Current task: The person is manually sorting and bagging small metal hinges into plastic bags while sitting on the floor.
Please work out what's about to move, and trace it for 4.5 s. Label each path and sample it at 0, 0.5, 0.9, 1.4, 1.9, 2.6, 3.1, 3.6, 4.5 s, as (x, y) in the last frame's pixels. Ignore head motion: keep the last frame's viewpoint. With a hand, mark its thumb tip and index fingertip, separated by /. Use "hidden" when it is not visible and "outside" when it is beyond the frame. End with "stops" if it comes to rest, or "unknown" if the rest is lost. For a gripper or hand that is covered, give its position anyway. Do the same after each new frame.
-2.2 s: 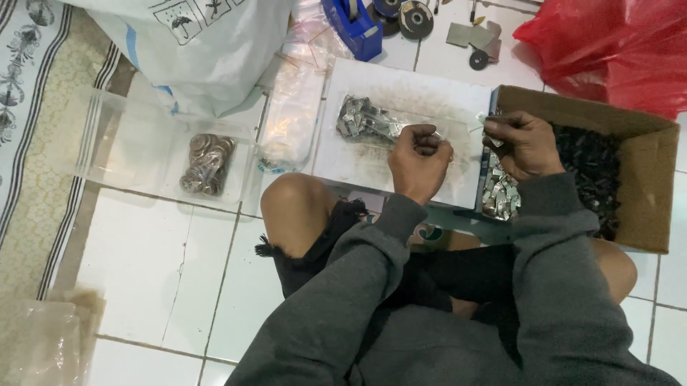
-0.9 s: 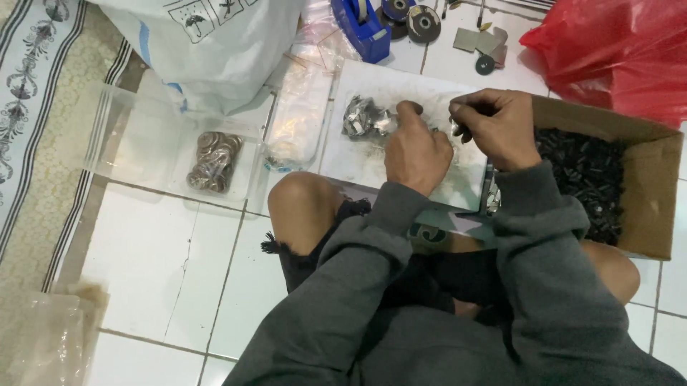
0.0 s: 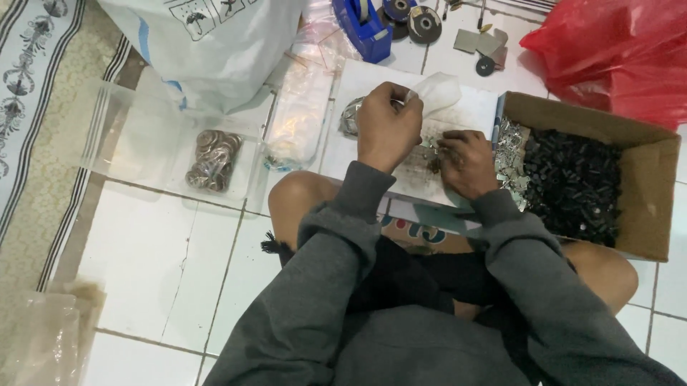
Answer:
clear plastic bag of silver hinges: (376, 113) (383, 126) (384, 125) (385, 128) (382, 127) (371, 118) (377, 121) (382, 124) (382, 125)
left hand: (408, 100)/(408, 99) (448, 140)/(438, 138) (446, 134)/(442, 133) (450, 131)/(448, 133) (449, 127)/(450, 130) (411, 100)/(414, 104) (436, 115)/(435, 121) (445, 123)/(443, 128) (444, 118)/(445, 122)
right hand: (440, 153)/(437, 144) (439, 161)/(443, 144) (443, 157)/(448, 148) (488, 133)/(497, 127) (466, 146)/(458, 132) (438, 165)/(426, 149) (446, 162)/(447, 142) (473, 147)/(482, 136) (482, 134)/(482, 118)

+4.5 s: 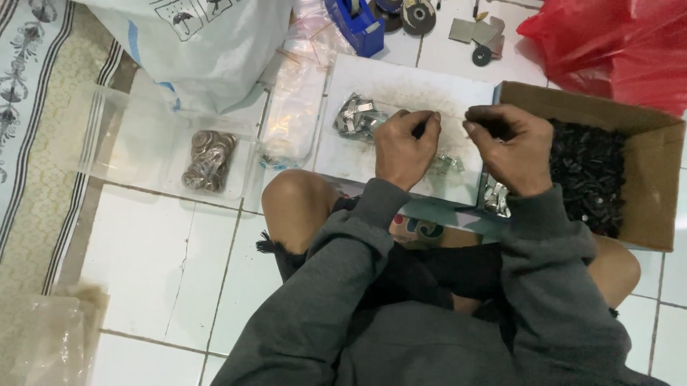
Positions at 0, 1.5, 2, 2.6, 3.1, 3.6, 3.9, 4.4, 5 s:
clear plastic bag of silver hinges: (371, 122) (370, 122) (368, 121) (368, 122) (376, 125) (427, 128) (428, 130) (422, 121) (415, 125)
small bunch of loose silver hinges: (447, 164) (440, 165) (442, 158) (444, 143) hidden hidden hidden hidden hidden
left hand: (433, 113)/(434, 117) (422, 121)/(422, 123) (423, 123)/(423, 125) (430, 130)/(430, 131) (424, 167)/(402, 149) (396, 74)/(401, 84) (438, 71)/(435, 69) (407, 135)/(403, 115) (404, 102)/(401, 112)
right hand: (473, 127)/(471, 112) (450, 172)/(450, 166) (424, 172)/(427, 162) (440, 149)/(440, 137) (451, 119)/(444, 111) (474, 66)/(473, 60) (492, 83)/(479, 69) (495, 82)/(482, 71) (425, 111)/(430, 111)

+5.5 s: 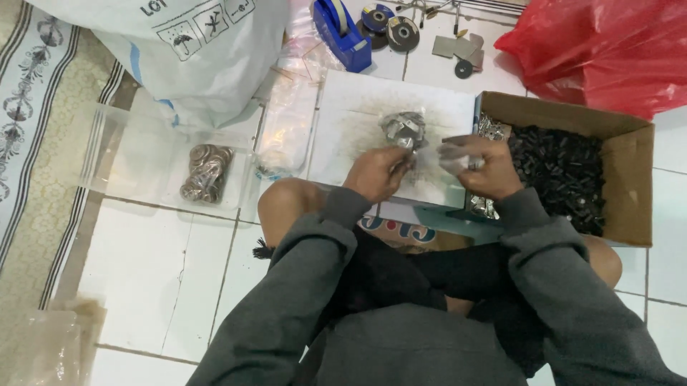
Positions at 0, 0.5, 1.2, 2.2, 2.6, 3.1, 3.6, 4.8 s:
clear plastic bag of silver hinges: (407, 137) (408, 154) (408, 154) (411, 121) (407, 122) stops
left hand: (407, 166)/(408, 161) (401, 205)/(400, 200) (404, 209)/(403, 197) (412, 188)/(411, 186) (407, 185)/(413, 178) (403, 169)/(403, 168) (395, 168)/(394, 169) (390, 163)/(396, 164)
right hand: (446, 164)/(445, 163) (427, 209)/(425, 197) (425, 207)/(427, 200) (436, 191)/(436, 187) (433, 193)/(428, 188) (422, 176)/(428, 162) (424, 178)/(423, 169) (415, 184)/(408, 166)

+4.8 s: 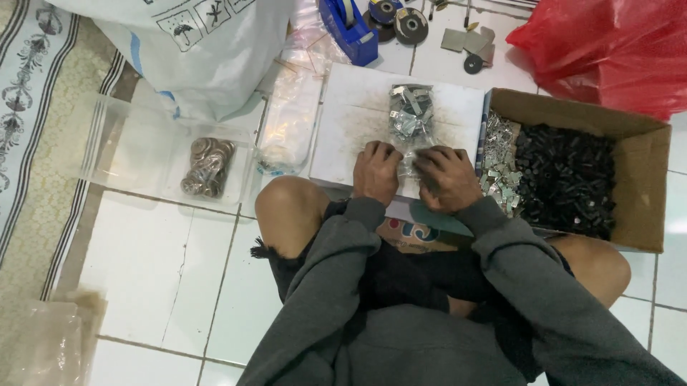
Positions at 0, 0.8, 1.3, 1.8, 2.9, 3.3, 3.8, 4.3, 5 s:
clear plastic bag of silver hinges: (411, 118) (414, 123) (418, 129) (415, 132) (414, 132) (406, 128) (404, 129) (408, 131) (415, 124)
left hand: (394, 158)/(400, 158) (403, 163)/(408, 163) (401, 168)/(404, 151) (399, 153)/(394, 152) (397, 133)/(389, 143) (399, 133)/(385, 143) (391, 135)/(383, 143) (399, 134)/(390, 143) (419, 130)/(384, 80)
right hand: (418, 179)/(412, 161) (429, 168)/(423, 166) (436, 160)/(436, 148) (432, 158)/(440, 151) (438, 123)/(447, 120) (394, 155)/(404, 112) (393, 157)/(404, 117) (400, 169)/(416, 108) (430, 136)/(420, 117)

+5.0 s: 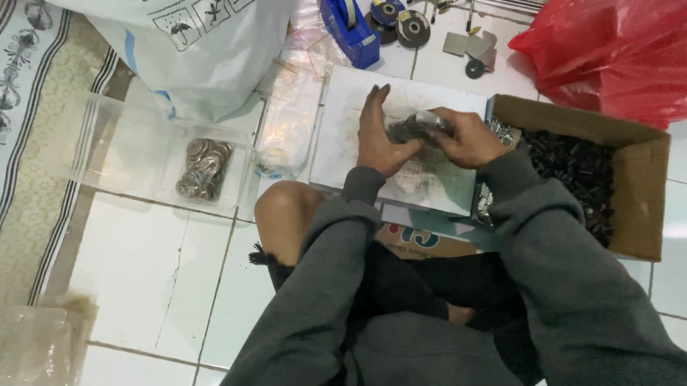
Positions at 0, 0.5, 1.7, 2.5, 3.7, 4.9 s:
clear plastic bag of silver hinges: (416, 128) (428, 158) (419, 152) (419, 150) (418, 148) (412, 143)
left hand: (421, 135)/(386, 84) (434, 177)/(403, 128) (427, 146)/(395, 139) (414, 141)/(401, 140) (413, 165)/(397, 149) (432, 153)/(418, 157)
right hand: (431, 140)/(421, 121) (446, 146)/(446, 131) (430, 131)/(439, 137) (436, 134)/(444, 129) (441, 149)/(451, 139) (515, 145)/(461, 116)

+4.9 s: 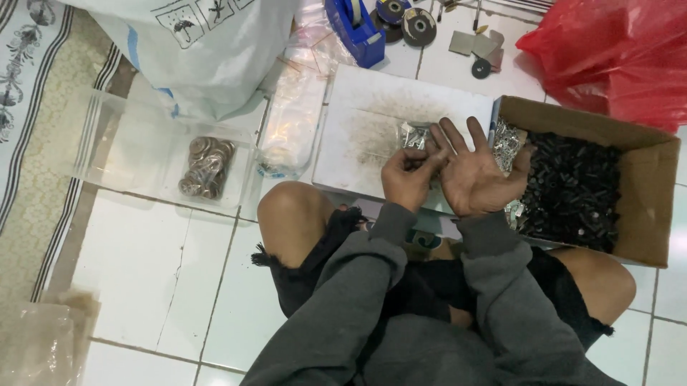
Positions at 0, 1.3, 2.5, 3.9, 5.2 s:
clear plastic bag of silver hinges: (419, 144) (411, 154) (411, 154) (428, 174) (436, 169)
left hand: (440, 155)/(425, 158) (365, 54)/(365, 50) (373, 66)/(372, 55) (424, 165)/(420, 147) (422, 197)/(419, 182)
right hand: (527, 149)/(470, 117) (404, 22)/(399, 15) (385, 57)/(390, 66) (446, 153)/(447, 124) (466, 187)/(472, 178)

